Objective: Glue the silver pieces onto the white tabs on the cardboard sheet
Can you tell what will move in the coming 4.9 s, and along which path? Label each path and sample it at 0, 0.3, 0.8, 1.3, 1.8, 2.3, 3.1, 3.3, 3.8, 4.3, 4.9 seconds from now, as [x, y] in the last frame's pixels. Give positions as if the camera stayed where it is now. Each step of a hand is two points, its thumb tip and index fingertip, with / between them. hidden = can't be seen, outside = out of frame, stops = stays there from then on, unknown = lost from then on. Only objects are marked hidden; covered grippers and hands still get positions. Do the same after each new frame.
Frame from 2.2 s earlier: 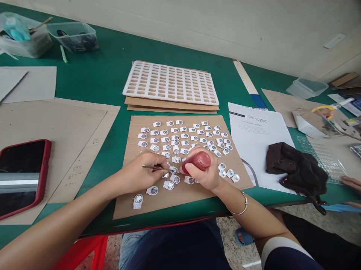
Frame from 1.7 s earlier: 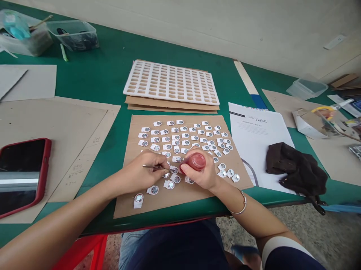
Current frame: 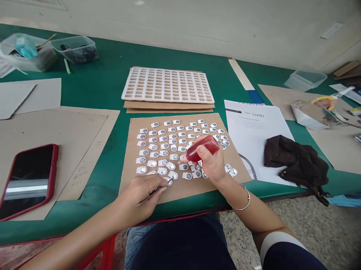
red squeeze glue bottle: [201, 149] [199, 150] [185, 160] [183, 161] [184, 161] [185, 159] [187, 161] [187, 162] [187, 164] [187, 171] [198, 175]
metal tweezers: [151, 195] [155, 194] [166, 206] [166, 206] [165, 206] [165, 206] [159, 203] [157, 195] [155, 177] [153, 173] [152, 172]
left hand: [152, 190]/[157, 191] [154, 191]/[159, 191] [149, 208]/[159, 210] [148, 209]/[158, 210] [150, 207]/[160, 207] [148, 206]/[159, 207] [152, 198]/[156, 205] [154, 189]/[157, 196] [154, 178]/[155, 186] [153, 178]/[155, 184] [154, 178]/[155, 182]
right hand: [186, 148]/[183, 145] [181, 152]/[181, 148] [162, 170]/[167, 164] [160, 171]/[166, 166] [160, 170]/[165, 164] [161, 169]/[166, 164] [163, 171]/[168, 164] [163, 172]/[169, 164] [162, 173]/[169, 167] [161, 181]/[168, 171] [176, 179]/[180, 171]

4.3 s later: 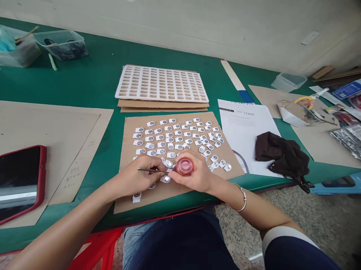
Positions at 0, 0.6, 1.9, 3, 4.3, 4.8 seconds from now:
red squeeze glue bottle: [184, 167] [195, 171] [193, 172] [190, 172] [212, 149] [209, 151]
metal tweezers: [152, 170] [150, 170] [150, 170] [150, 170] [177, 195] [180, 196]
left hand: [152, 175]/[154, 182] [153, 176]/[153, 179] [153, 176]/[152, 179] [152, 176]/[152, 179] [170, 193]/[180, 189] [172, 193]/[181, 189]
right hand: [161, 178]/[166, 167] [174, 175]/[178, 167] [173, 176]/[176, 169] [170, 178]/[174, 169] [197, 148]/[194, 146] [192, 153]/[193, 150]

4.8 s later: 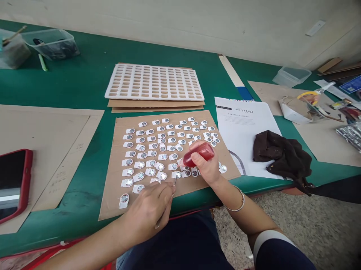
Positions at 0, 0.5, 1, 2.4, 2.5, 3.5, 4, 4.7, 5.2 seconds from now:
red squeeze glue bottle: [199, 154] [190, 159] [188, 160] [190, 158] [191, 158] [194, 162] [193, 168] [204, 173] [202, 174]
metal tweezers: [167, 202] [175, 207] [176, 208] [174, 207] [174, 207] [162, 180] [159, 179] stops
left hand: [159, 200]/[169, 195] [161, 207]/[167, 210] [163, 208]/[168, 210] [159, 206]/[165, 211] [159, 206]/[165, 210] [158, 181]/[161, 187] stops
right hand: [180, 156]/[182, 153] [165, 169]/[173, 163] [163, 171]/[170, 165] [165, 167]/[172, 162] [166, 166]/[172, 161] [168, 170]/[176, 164] [168, 176]/[175, 167] [181, 174]/[186, 169] [180, 175]/[185, 169]

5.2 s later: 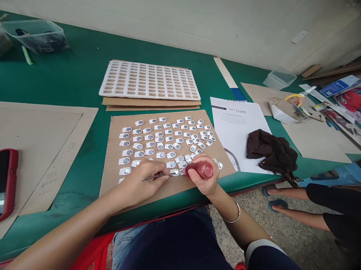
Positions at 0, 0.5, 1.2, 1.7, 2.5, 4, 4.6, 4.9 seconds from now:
red squeeze glue bottle: [200, 170] [201, 171] [201, 170] [200, 171] [199, 172] [196, 137] [188, 144] [182, 148]
metal tweezers: [156, 177] [156, 177] [156, 176] [156, 175] [156, 175] [161, 188] [161, 188] [168, 193]
left hand: [155, 178]/[159, 181] [155, 177]/[160, 180] [155, 177]/[160, 180] [155, 177]/[160, 179] [154, 177]/[160, 179] [156, 181]/[161, 182] [151, 183]/[157, 187] [152, 194]/[159, 193]
right hand: [179, 172]/[183, 166] [180, 174]/[184, 168] [179, 173]/[184, 168] [179, 174]/[183, 169] [178, 175]/[181, 169] [175, 138]/[179, 134] [166, 150]/[171, 144] [159, 156]/[165, 150]

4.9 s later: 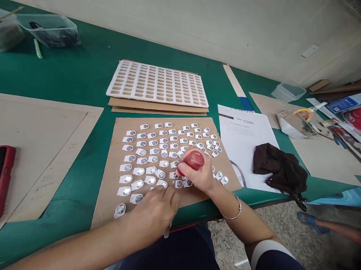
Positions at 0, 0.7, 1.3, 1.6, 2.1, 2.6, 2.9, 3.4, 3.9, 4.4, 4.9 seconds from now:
red squeeze glue bottle: [192, 161] [188, 164] [189, 162] [190, 162] [191, 161] [193, 163] [193, 164] [197, 166] [206, 177] [199, 178] [199, 178]
metal tweezers: [171, 208] [173, 211] [172, 210] [172, 210] [172, 210] [169, 209] [167, 208] [165, 206] [159, 186] stops
left hand: [155, 208]/[162, 208] [159, 209]/[166, 201] [157, 210]/[164, 207] [156, 207]/[163, 207] [155, 208]/[160, 210] [149, 207]/[160, 210] [150, 204]/[158, 209] [156, 198]/[159, 204] [158, 184]/[161, 189] stops
right hand: [167, 168]/[173, 162] [162, 172]/[170, 165] [163, 170]/[171, 162] [163, 169]/[171, 162] [165, 167]/[173, 161] [167, 168]/[175, 162] [166, 170]/[175, 163] [171, 171]/[180, 164] [183, 178]/[188, 171] [175, 180]/[182, 172] [174, 180]/[181, 172]

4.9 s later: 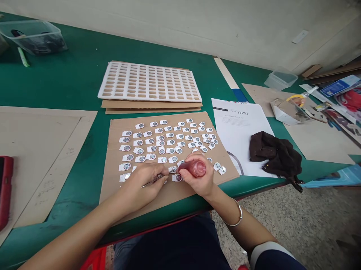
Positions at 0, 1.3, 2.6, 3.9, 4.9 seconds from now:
red squeeze glue bottle: [193, 169] [195, 168] [198, 165] [199, 163] [199, 129]
metal tweezers: [155, 181] [154, 180] [155, 180] [156, 180] [170, 183]
left hand: [155, 178]/[158, 183] [155, 179]/[158, 183] [156, 178]/[158, 183] [155, 178]/[158, 183] [158, 179]/[165, 179]
right hand: [170, 173]/[177, 164] [172, 172]/[178, 164] [175, 168]/[181, 162] [178, 165]/[185, 160] [178, 132]/[183, 127]

